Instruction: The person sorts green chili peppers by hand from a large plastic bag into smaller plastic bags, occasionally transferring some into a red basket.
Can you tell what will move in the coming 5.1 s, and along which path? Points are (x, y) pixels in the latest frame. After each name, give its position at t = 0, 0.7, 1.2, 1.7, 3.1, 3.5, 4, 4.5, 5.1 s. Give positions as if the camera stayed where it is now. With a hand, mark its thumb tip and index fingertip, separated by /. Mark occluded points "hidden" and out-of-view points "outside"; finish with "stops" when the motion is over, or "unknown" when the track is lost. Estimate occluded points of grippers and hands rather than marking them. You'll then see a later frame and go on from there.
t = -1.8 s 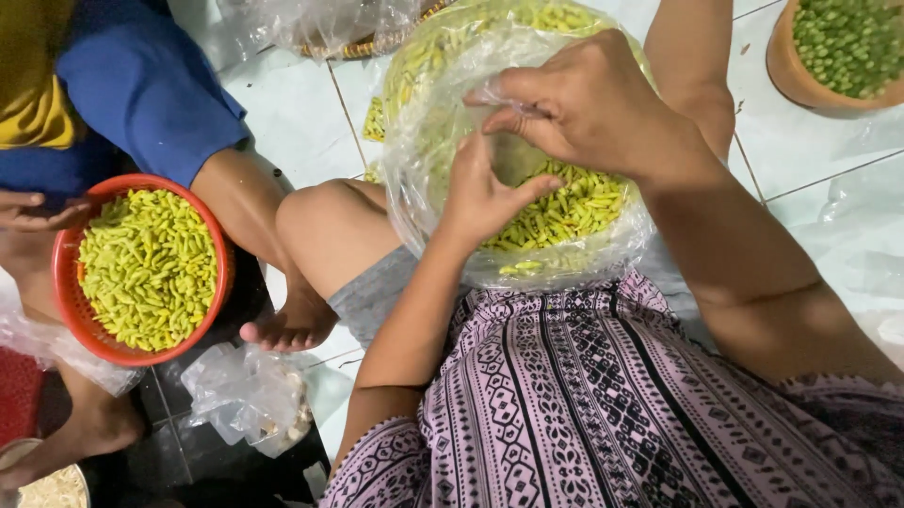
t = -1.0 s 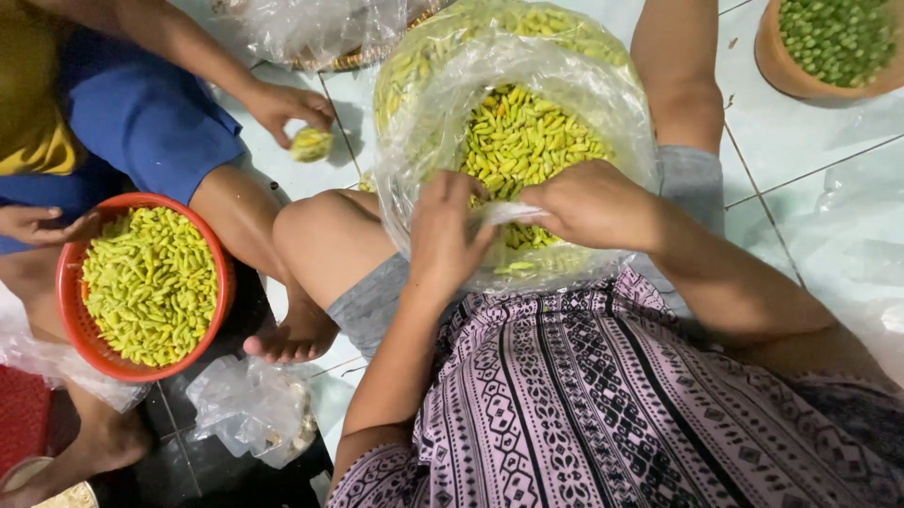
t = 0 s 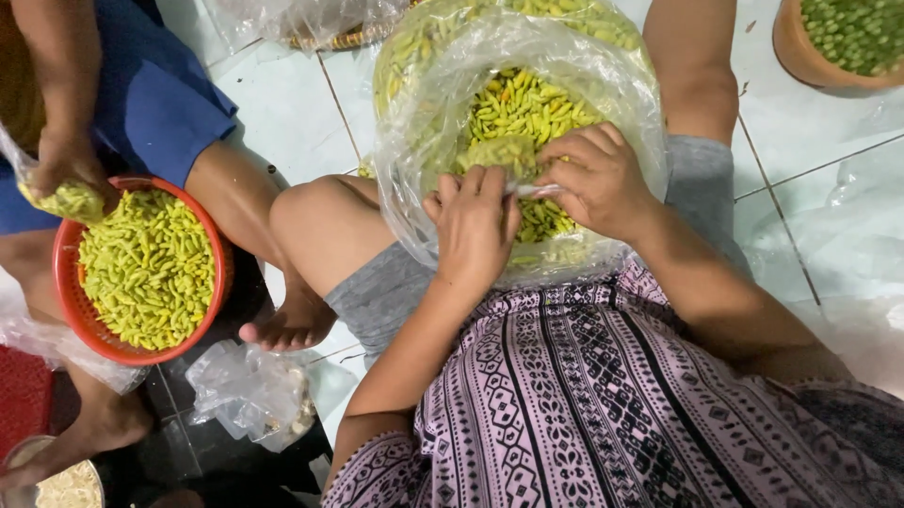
small clear plastic bag of chilies: (504, 167) (492, 197) (498, 183) (497, 174) hidden hidden hidden hidden hidden
small clear plastic bag for chilies: hidden hidden hidden hidden hidden hidden hidden outside (809, 98)
left hand: (515, 206)/(505, 201) (494, 202)/(499, 196) (479, 191)/(489, 180) (477, 178)/(473, 165) (352, 152)/(344, 149) (330, 200)/(336, 194) unknown
right hand: (532, 193)/(545, 181) (490, 167)/(493, 173) (489, 191)/(489, 166) (493, 177)/(500, 146) outside (797, 199)/(804, 148) unknown

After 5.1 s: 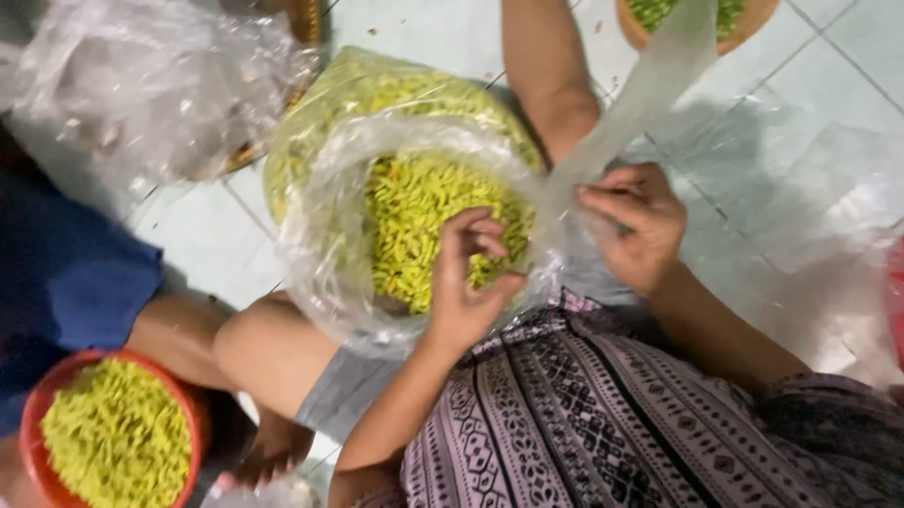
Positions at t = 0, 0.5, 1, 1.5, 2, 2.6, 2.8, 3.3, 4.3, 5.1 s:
small clear plastic bag for chilies: (629, 120) (521, 170) (440, 211) (447, 236) (459, 258) (451, 245) (447, 243) (358, 249) (397, 248) (383, 247)
left hand: (517, 267)/(477, 213) (483, 295)/(477, 298) (452, 273)/(449, 293) (462, 274)/(459, 286) (449, 270)/(446, 264) (459, 277)/(463, 265) (471, 286)/(461, 275) (369, 271)/(372, 268) (398, 272)/(395, 260) (391, 265)/(388, 258)
right hand: (591, 205)/(586, 193) (489, 254)/(501, 252) (473, 264)/(482, 251) (494, 258)/(479, 243) (480, 272)/(473, 248) (479, 260)/(471, 256) (478, 252)/(465, 245) (468, 321)/(459, 318) (433, 237)/(413, 203) (431, 294)/(428, 260)

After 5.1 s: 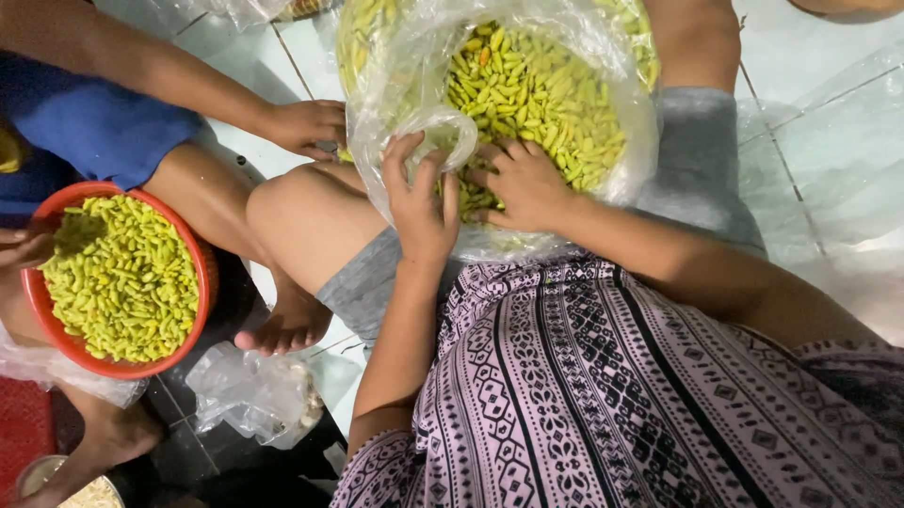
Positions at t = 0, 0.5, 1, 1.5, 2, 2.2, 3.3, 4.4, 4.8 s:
small clear plastic bag for chilies: (442, 141) (452, 149) (485, 168) (500, 172) (494, 172) (488, 171) (456, 137) (490, 149) (509, 146)
handful of green chilies: hidden (506, 177) (545, 143) (531, 134) (509, 163) hidden hidden hidden hidden
handful of green chilies: hidden hidden hidden hidden hidden hidden hidden (554, 124) (566, 106)
left hand: (445, 164)/(445, 155) (455, 171)/(454, 169) (486, 195)/(486, 183) (509, 196)/(506, 183) (505, 190)/(502, 190) (499, 186)/(502, 176) (452, 162)/(459, 156) (482, 186)/(491, 170) (499, 177)/(516, 163)
right hand: (473, 210)/(477, 174) (493, 189)/(488, 169) (538, 103)/(526, 116) (539, 80)/(524, 96) (512, 138)/(499, 139) (514, 150)/(489, 173) (463, 209)/(469, 172) (555, 76)/(551, 91) (586, 48)/(571, 57)

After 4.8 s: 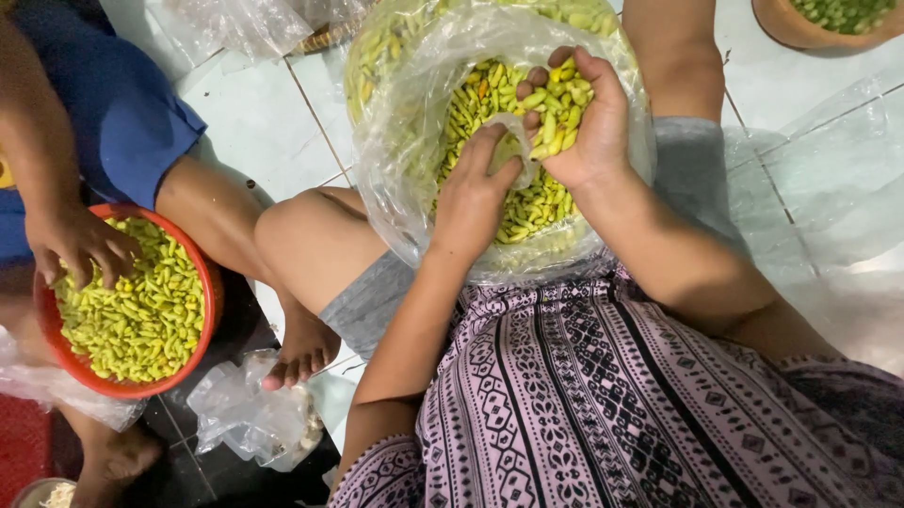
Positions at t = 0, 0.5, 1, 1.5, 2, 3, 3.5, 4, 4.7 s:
small clear plastic bag for chilies: (506, 150) (512, 152) (511, 153) (476, 139) (453, 121) (503, 181) (537, 175) (591, 135) (646, 141)
handful of green chilies: (558, 109) (539, 126) (523, 148) hidden hidden hidden hidden hidden hidden
handful of green chilies: hidden hidden hidden hidden hidden (526, 139) (618, 64) (659, 16) (715, 70)
left hand: (497, 180)/(513, 165) (523, 177)/(515, 174) (517, 181)/(515, 185) (471, 160)/(479, 153) (453, 144)/(461, 137) (499, 211)/(506, 210) (523, 210)/(527, 203) (599, 171)/(596, 173) (657, 171)/(655, 170)
right hand: (574, 56)/(561, 64) (539, 91)/(534, 93) (551, 104)/(520, 111) (519, 160)/(511, 131) (485, 219)/(505, 173) (531, 115)/(508, 126) outside/(598, 9) outside (749, 2)/(714, 26)

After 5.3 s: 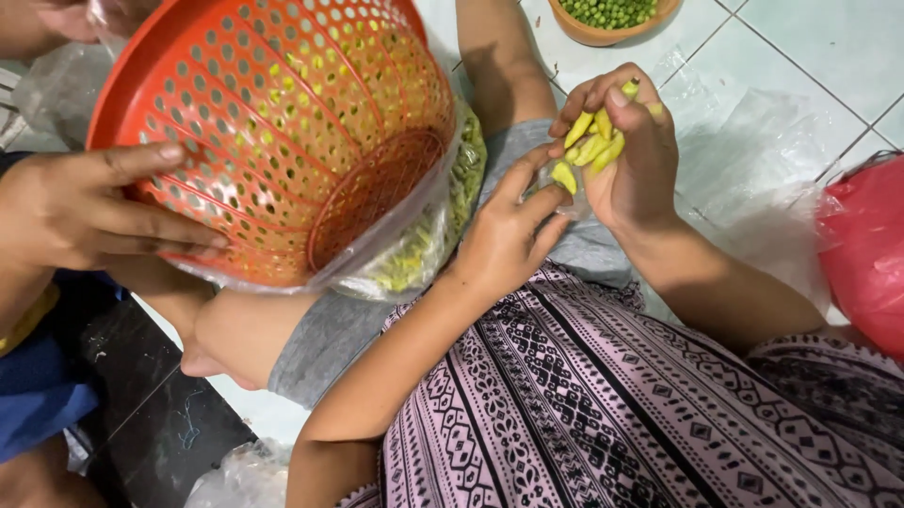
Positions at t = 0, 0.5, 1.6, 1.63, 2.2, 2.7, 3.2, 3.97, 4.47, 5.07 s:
small clear plastic bag for chilies: (562, 188) (562, 184) (564, 191) (562, 191) (533, 206) (538, 206) (549, 202) (446, 201) (312, 217) (366, 155)
handful of green chilies: (593, 141) (587, 152) (565, 184) (563, 184) (534, 199) (536, 201) (546, 195) hidden hidden hidden
left hand: (569, 212)/(567, 200) (568, 214)/(565, 203) (568, 221)/(568, 209) (567, 222)/(567, 209) (534, 233)/(531, 227) (532, 235)/(530, 233) (544, 230)/(535, 227) (458, 211)/(484, 211) (290, 163)/(308, 174) (355, 181)/(373, 178)
right hand: (606, 99)/(597, 107) (606, 108)/(594, 128) (616, 149)/(576, 134) (602, 164)/(570, 139) (620, 163)/(575, 134) (611, 150)/(602, 129) (558, 197)/(576, 171) unknown

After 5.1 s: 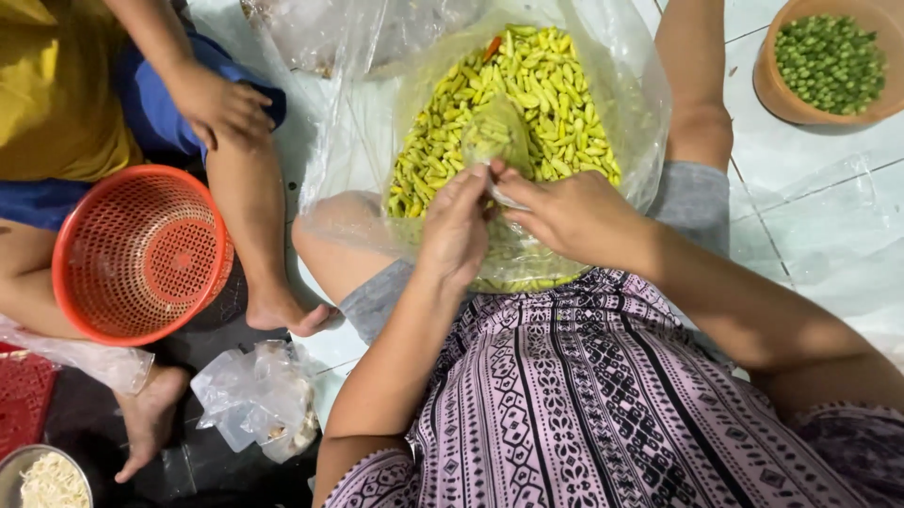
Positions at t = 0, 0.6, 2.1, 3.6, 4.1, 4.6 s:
large clear plastic bag of green chilies: (501, 141) (509, 142) (614, 114) (518, 97) (568, 96) (553, 71)
small clear plastic bag for chilies: (496, 141) (170, 153) hidden hidden hidden (384, 155)
left hand: (479, 164)/(496, 164) (275, 160)/(258, 156) (429, 32)/(415, 12) (300, 5)/(307, 45) (535, 73)/outside (486, 189)/(499, 170)
right hand: (511, 208)/(502, 192) (598, 163)/(727, 92) (902, 89)/(892, 58) (734, 79)/(716, 95) (739, 33)/(768, 8) outside

